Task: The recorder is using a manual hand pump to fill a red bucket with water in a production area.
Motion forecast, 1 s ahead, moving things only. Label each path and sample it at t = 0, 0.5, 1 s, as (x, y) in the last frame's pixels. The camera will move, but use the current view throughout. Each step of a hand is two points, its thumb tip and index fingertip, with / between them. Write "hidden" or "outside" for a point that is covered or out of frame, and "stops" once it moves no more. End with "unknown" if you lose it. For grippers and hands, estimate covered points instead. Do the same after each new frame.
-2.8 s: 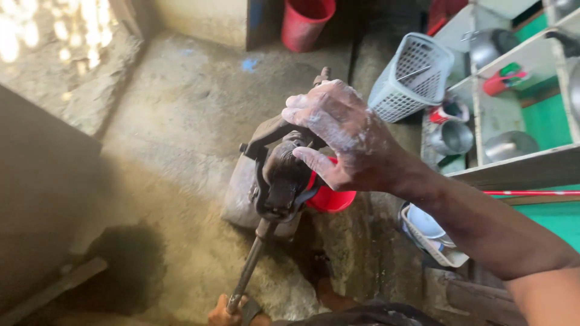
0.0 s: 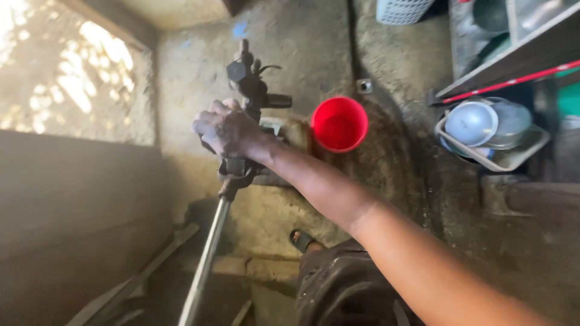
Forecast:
right hand: (204, 142)/(195, 134) (202, 147)/(188, 145) (168, 166)/(149, 152)

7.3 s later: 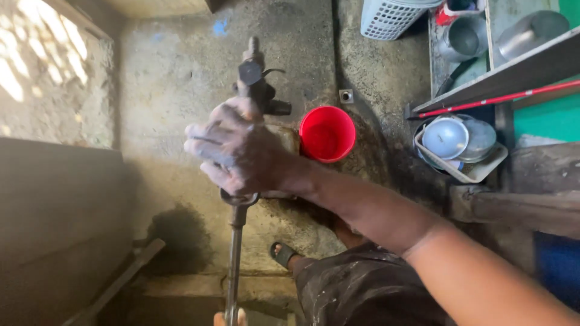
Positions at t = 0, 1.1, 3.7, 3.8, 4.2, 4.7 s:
metal pump lever handle: (234, 269) hidden (241, 242) (239, 245) (232, 259) (221, 282)
right hand: (207, 165)/(195, 149) (196, 154)/(176, 138) (202, 163)/(189, 130) (255, 168)/(243, 129) (419, 224)/(423, 210) (416, 254)/(416, 251)

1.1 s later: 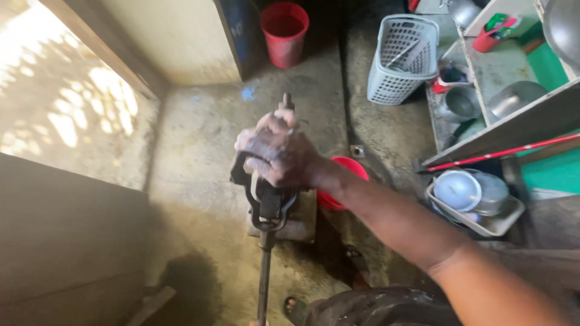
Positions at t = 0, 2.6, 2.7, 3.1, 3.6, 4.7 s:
metal pump lever handle: hidden (257, 283) (255, 286) (248, 299) (236, 319) (245, 302)
right hand: (250, 165)/(240, 150) (250, 175)/(244, 149) (291, 182)/(286, 149) (439, 274)/(442, 260) (440, 310)/(440, 307) (435, 316)/(435, 313)

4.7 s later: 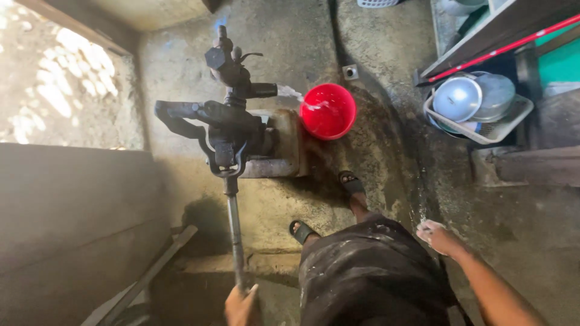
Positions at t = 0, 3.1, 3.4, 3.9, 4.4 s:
red plastic bucket: (327, 111) (340, 123) (358, 103) (425, 97) (447, 126)
metal pump lever handle: (236, 240) (240, 250) (239, 236) (240, 222) (236, 226)
left hand: (257, 285)/(249, 285) (257, 257)/(256, 261) (252, 249)/(252, 254) (260, 242)/(258, 247) (261, 239)/(259, 248)
right hand: (417, 232)/(419, 229) (352, 122)/(357, 127) (383, 121)/(387, 117) (436, 117)/(446, 116) (465, 148)/(472, 152)

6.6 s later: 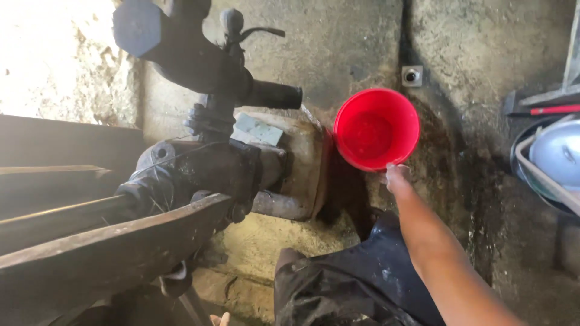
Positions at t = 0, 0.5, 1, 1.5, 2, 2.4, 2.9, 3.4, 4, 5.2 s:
red plastic bucket: (376, 129) (343, 138) stops
metal pump lever handle: hidden (189, 299) outside outside outside (205, 291) (183, 310) outside outside hidden
right hand: (388, 161)/(387, 162) (400, 206)/(421, 186) (450, 281)/(454, 262) unknown

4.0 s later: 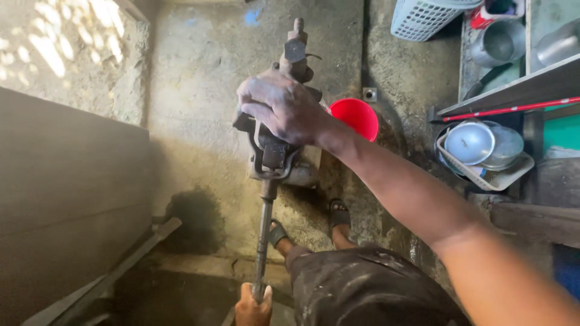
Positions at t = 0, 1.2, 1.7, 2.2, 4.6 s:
metal pump lever handle: (263, 243) hidden hidden (264, 235) (252, 216)
right hand: (243, 107)/(246, 99) (255, 86)/(253, 77) (255, 107)/(255, 96) (246, 108)/(247, 100) (209, 81)/(200, 68)

